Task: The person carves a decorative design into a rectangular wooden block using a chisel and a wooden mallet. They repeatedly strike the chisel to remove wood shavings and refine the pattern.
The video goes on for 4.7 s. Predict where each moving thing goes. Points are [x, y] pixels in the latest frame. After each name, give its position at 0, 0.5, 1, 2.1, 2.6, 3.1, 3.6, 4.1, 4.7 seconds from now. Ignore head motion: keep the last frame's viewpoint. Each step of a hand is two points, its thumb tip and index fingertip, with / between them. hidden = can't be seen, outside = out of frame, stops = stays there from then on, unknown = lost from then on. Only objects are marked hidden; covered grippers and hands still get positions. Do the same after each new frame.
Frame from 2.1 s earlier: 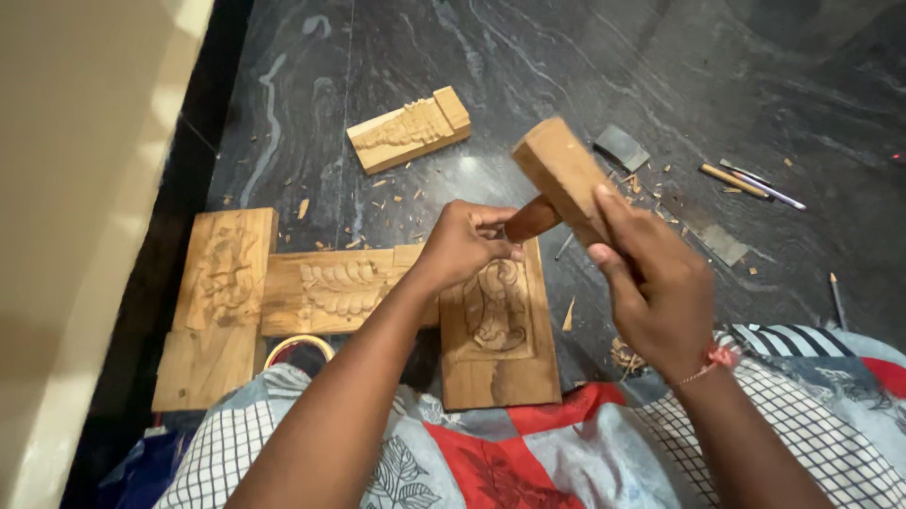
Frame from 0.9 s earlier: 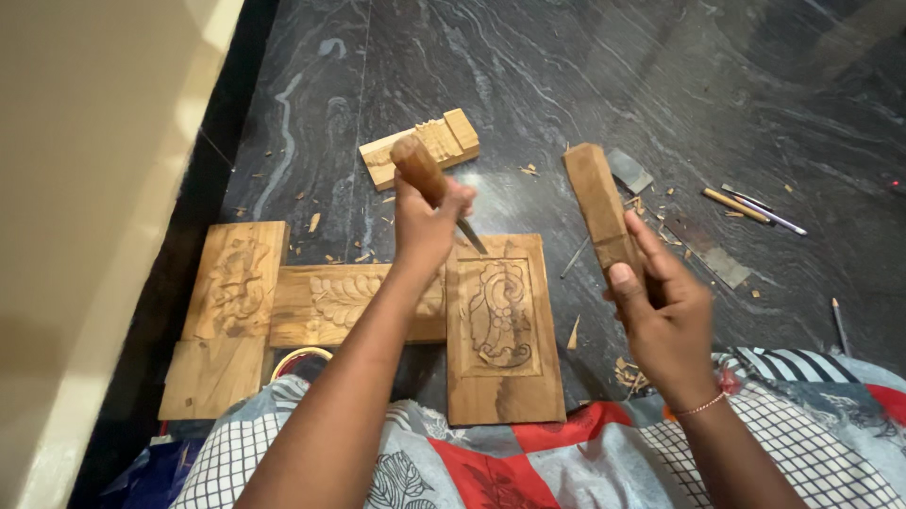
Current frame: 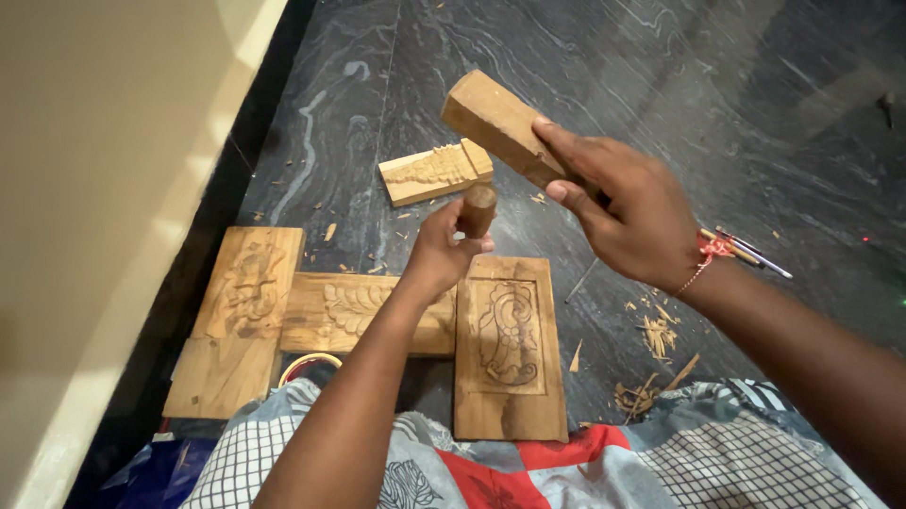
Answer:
wooden mallet: [524, 141] [537, 149] [536, 125] [562, 136] [564, 113] [513, 184] [503, 137] [558, 128] [540, 108]
wood-handled chisel: [471, 232] [477, 236] [481, 219] [476, 210] [483, 224] [482, 235] [475, 226] [470, 214] [482, 220]
left hand: [491, 247]/[486, 214] [495, 250]/[496, 216] [495, 235]/[493, 197] [490, 221]/[488, 191] [501, 240]/[499, 208] [500, 242]/[493, 217] [490, 237]/[484, 216] [488, 222]/[481, 195] [503, 236]/[494, 203]
right hand: [549, 192]/[536, 119] [560, 195]/[551, 125] [564, 170]/[555, 101] [579, 181]/[576, 119] [590, 172]/[589, 99] [541, 212]/[518, 163] [528, 184]/[508, 120] [575, 161]/[573, 102] [564, 158]/[561, 89]

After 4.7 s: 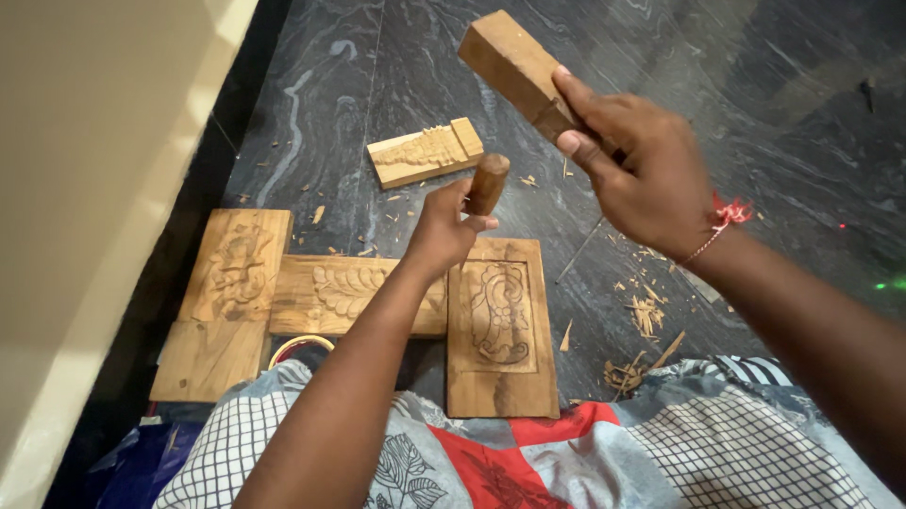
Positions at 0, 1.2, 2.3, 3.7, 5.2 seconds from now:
wooden mallet: [538, 91] [516, 163] [535, 169] [538, 146] [570, 146]
wood-handled chisel: [476, 208] [482, 231] [480, 232] [479, 240] [478, 248]
left hand: [497, 223]/[488, 191] [499, 245]/[492, 213] [497, 245]/[488, 223] [495, 254]/[488, 226] [497, 264]/[496, 233]
right hand: [561, 142]/[560, 72] [549, 217]/[525, 152] [564, 224]/[557, 140] [571, 200]/[556, 129] [594, 211]/[618, 106]

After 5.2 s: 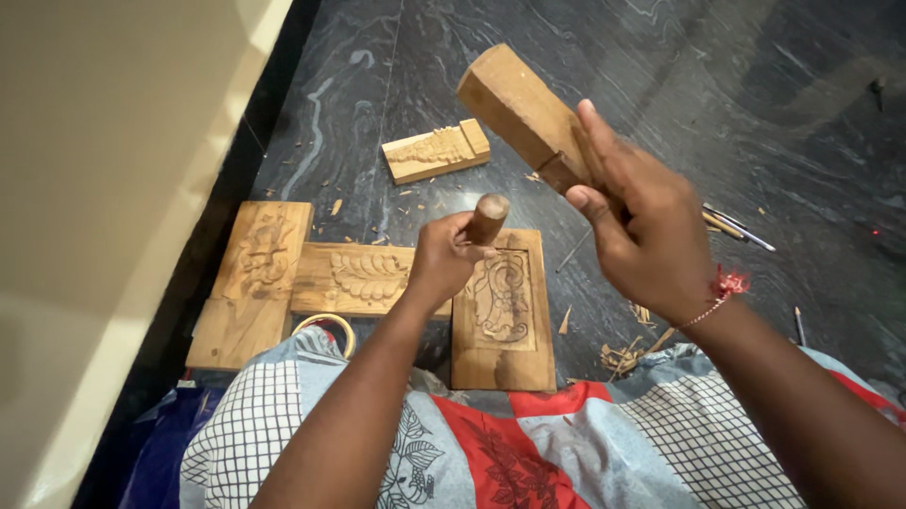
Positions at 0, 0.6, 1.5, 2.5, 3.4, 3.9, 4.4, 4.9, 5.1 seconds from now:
wooden mallet: [545, 137] [548, 153] [504, 211] [546, 160] [564, 209] [551, 240] [539, 271] stops
wood-handled chisel: [478, 239] [483, 246] [478, 248] [472, 255] [450, 227] [458, 218] [472, 296] stops
left hand: [496, 254]/[495, 225] [497, 258]/[494, 230] [489, 260]/[487, 235] [487, 272]/[482, 244] [470, 241]/[456, 216] [481, 231]/[452, 205] [433, 242]/[448, 215] [458, 246]/[453, 256] [455, 242]/[451, 260]
right hand: [569, 195]/[583, 101] [567, 208]/[586, 122] [535, 249]/[511, 193] [566, 235]/[581, 152] [566, 261]/[598, 192] [519, 284]/[530, 227] [476, 279]/[463, 257] [475, 292]/[459, 271] [477, 291]/[463, 270]

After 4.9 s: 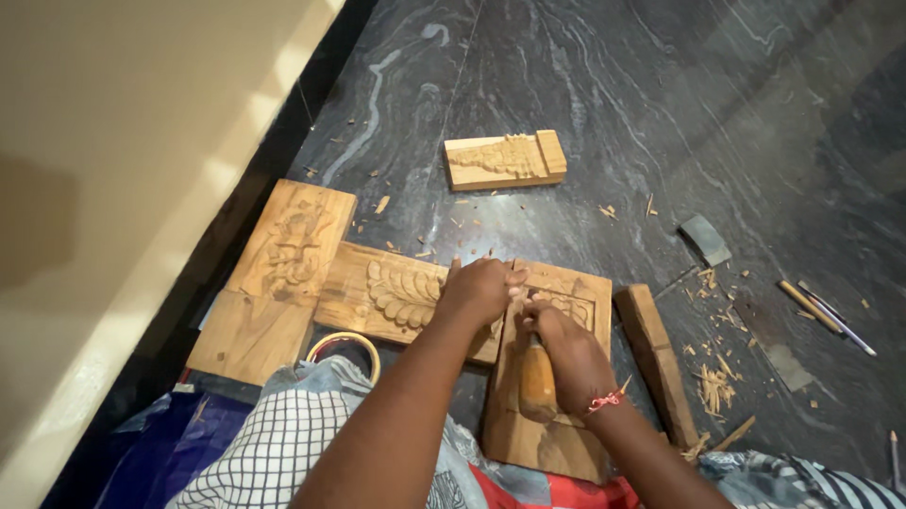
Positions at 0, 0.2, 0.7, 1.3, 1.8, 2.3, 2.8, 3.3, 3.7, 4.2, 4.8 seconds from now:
wood-handled chisel: [534, 351] [536, 346] [530, 344] [535, 313] [501, 350] [570, 264] [526, 330] [589, 274] [613, 278] [618, 294] [616, 291]
right hand: [543, 338]/[528, 310] [543, 335]/[530, 307] [526, 381]/[522, 334] [542, 313]/[536, 293] [525, 384]/[521, 365] [563, 282]/[557, 266] [528, 338]/[529, 313] [564, 287]/[564, 285] [571, 279]/[592, 280] [578, 287]/[574, 291] [576, 287]/[589, 287]

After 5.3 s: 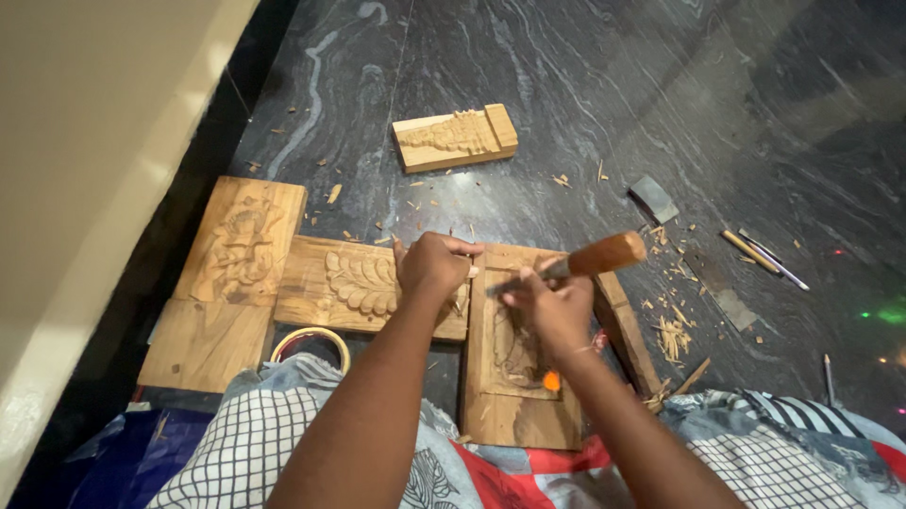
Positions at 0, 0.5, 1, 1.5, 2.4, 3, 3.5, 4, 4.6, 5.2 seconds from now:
wood-handled chisel: [566, 267] [557, 262] [566, 312] [553, 308] [543, 399] [537, 348] [575, 342] [539, 427] [544, 338] [536, 299]
right hand: [526, 273]/[530, 276] [518, 256]/[529, 264] [531, 313]/[546, 312] [510, 286]/[529, 296] [506, 366]/[523, 375] [513, 304]/[523, 322] [530, 309]/[548, 324] [509, 385]/[525, 405] [509, 297]/[520, 312] [507, 276]/[522, 288]

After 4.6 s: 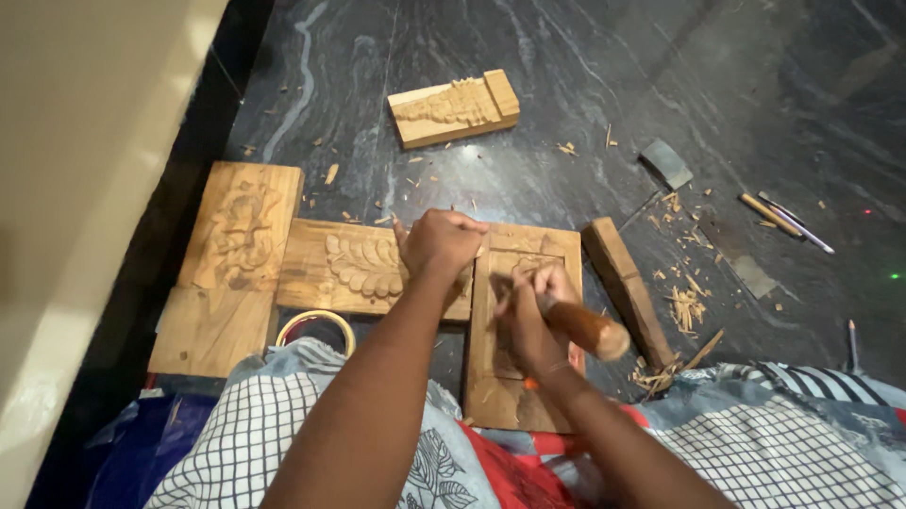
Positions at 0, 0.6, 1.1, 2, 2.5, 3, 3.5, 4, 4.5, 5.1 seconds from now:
wood-handled chisel: [556, 312] [547, 273] [562, 405] [574, 310] [557, 400] [635, 291] [591, 291] [733, 246] [708, 256] [685, 248]
wooden block with framed, outlined design: [527, 325] [527, 325] [527, 325] [527, 325] [527, 325] [527, 325] [530, 326] [623, 226] [628, 229] [614, 226]
left hand: [483, 232]/[483, 230] [476, 230]/[483, 228] [482, 230]/[481, 230] [476, 231]/[481, 230] [478, 222]/[477, 225] [479, 231]/[479, 222] [500, 248]/[467, 228] [570, 203]/[540, 108] [515, 230]/[557, 192] [539, 237]/[551, 191]
right hand: [518, 272]/[530, 287] [516, 250]/[532, 262] [521, 374]/[539, 383] [529, 293]/[544, 302] [512, 354]/[532, 369] [588, 327]/[601, 316] [568, 308]/[567, 312] [679, 235]/[697, 250] [653, 257]/[680, 258] [648, 246]/[666, 240]

